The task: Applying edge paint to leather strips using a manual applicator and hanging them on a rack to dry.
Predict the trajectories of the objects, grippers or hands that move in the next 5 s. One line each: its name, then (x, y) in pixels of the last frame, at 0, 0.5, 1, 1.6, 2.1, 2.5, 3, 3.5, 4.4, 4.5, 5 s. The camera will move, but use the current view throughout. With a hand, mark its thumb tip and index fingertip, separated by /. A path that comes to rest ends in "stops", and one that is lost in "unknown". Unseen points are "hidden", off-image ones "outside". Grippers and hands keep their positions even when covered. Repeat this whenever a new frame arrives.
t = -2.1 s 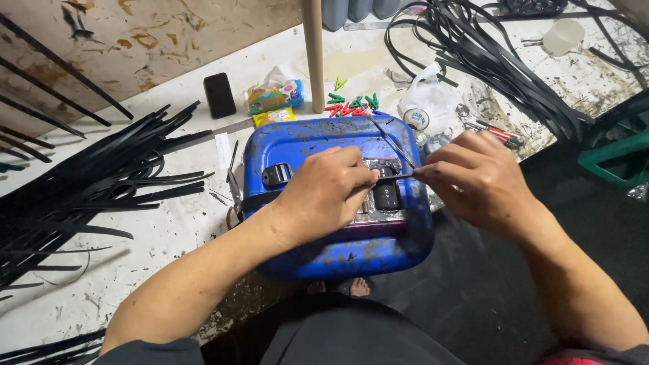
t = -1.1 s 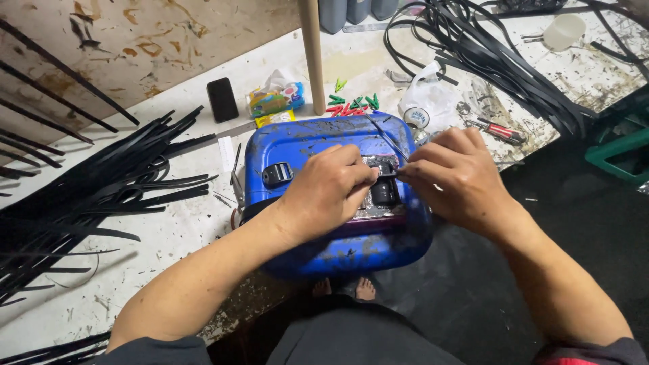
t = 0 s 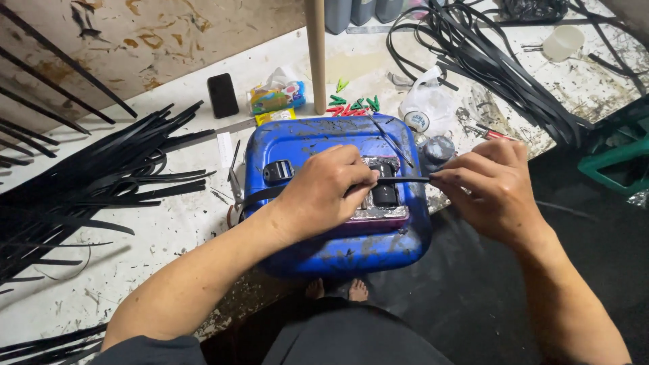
black leather strip: (402, 179) (405, 181) (407, 179) (394, 179) (392, 180) (402, 179) (398, 180) (396, 180) (396, 179) (386, 177) (388, 178)
right hand: (429, 178)/(433, 183) (434, 183)/(437, 183) (438, 182)/(439, 185) (410, 180)/(413, 180) (408, 180)/(413, 181) (422, 188)/(427, 183) (415, 187)/(417, 181) (412, 184)/(417, 183) (414, 182)/(422, 183) (398, 177)/(405, 181) (399, 178)/(406, 181)

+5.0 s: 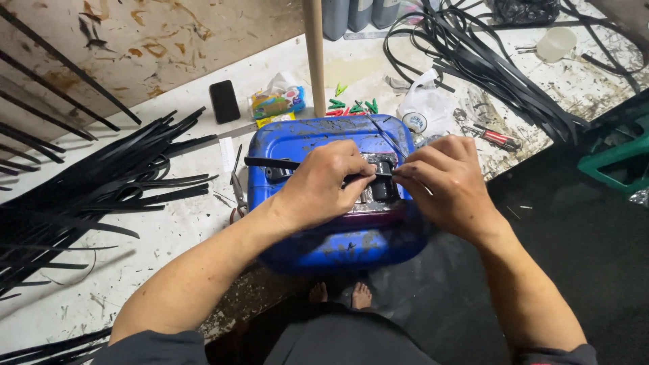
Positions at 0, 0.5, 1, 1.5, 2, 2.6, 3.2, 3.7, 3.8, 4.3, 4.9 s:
black leather strip: (386, 174) (390, 175) (396, 175) (395, 174) (408, 170) (418, 164) (410, 166) (406, 168) (404, 168) (431, 172) (444, 226)
left hand: (369, 177)/(371, 177) (367, 175)/(370, 177) (366, 178)/(369, 178) (363, 179)/(378, 180) (369, 175)/(380, 182) (376, 170)/(384, 171) (386, 170)/(390, 161) (390, 170)/(392, 161) (390, 170)/(392, 160) (408, 174)/(411, 158) (406, 234)/(400, 227)
right hand: (397, 174)/(404, 176) (405, 174)/(412, 178) (412, 174)/(420, 178) (408, 170)/(413, 176) (427, 158)/(438, 171) (455, 151)/(455, 168) (434, 161)/(446, 170) (435, 160)/(439, 171) (434, 160)/(436, 170) (455, 171)/(471, 189) (461, 247)/(466, 262)

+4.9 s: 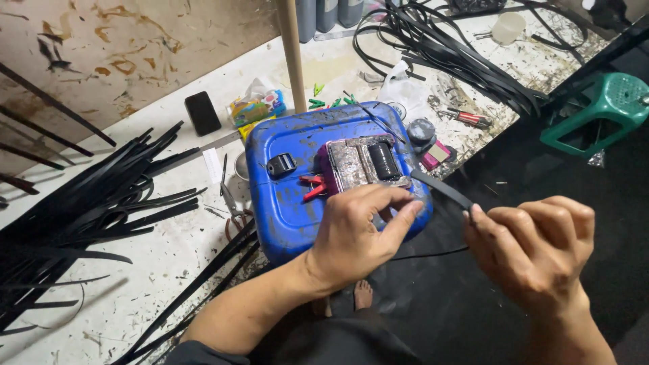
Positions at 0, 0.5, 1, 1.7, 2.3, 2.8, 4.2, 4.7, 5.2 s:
black leather strip: (451, 194) (441, 268) (428, 345) outside outside outside outside outside outside
left hand: (420, 204)/(412, 199) (433, 265)/(426, 277) (426, 349)/(421, 356) outside outside outside outside outside outside
right hand: (470, 210)/(477, 223) (450, 283)/(452, 289) (435, 360)/(434, 360) outside outside outside outside outside outside

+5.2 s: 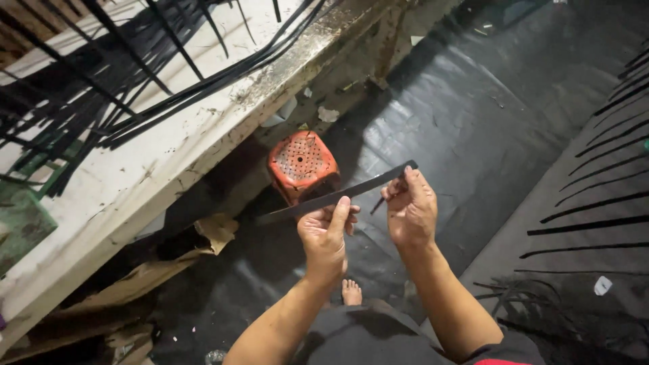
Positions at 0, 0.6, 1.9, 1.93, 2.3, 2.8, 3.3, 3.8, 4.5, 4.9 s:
black leather strip: (353, 191) (339, 273) outside outside outside outside outside outside outside outside
left hand: (347, 198)/(351, 208) (331, 283)/(336, 295) outside outside outside outside outside outside outside outside
right hand: (408, 170)/(403, 184) (377, 258)/(372, 272) outside outside outside outside outside outside outside outside

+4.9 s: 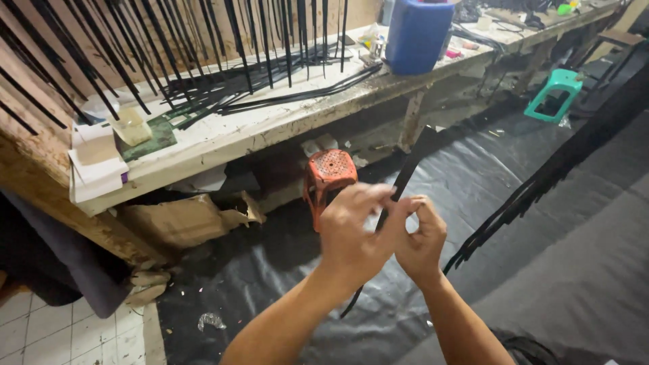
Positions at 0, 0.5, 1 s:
black leather strip: (391, 203) (426, 225) (459, 223)
left hand: (408, 202)/(393, 197) (447, 173)/(433, 167) (476, 135)/(464, 139)
right hand: (396, 203)/(398, 216) (429, 223)/(425, 229) (531, 169)/(527, 175)

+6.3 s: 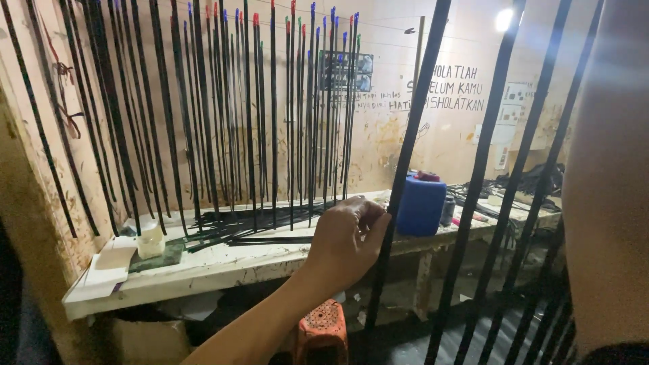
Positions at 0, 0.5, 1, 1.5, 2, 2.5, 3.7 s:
black leather strip: (404, 167) (392, 244) hidden hidden hidden hidden hidden
left hand: (385, 219)/(386, 223) (351, 245)/(353, 246) (200, 354)/(210, 360) (182, 353)/outside (220, 277)/(221, 283) (274, 253)/(273, 258) (380, 243)/(381, 243)

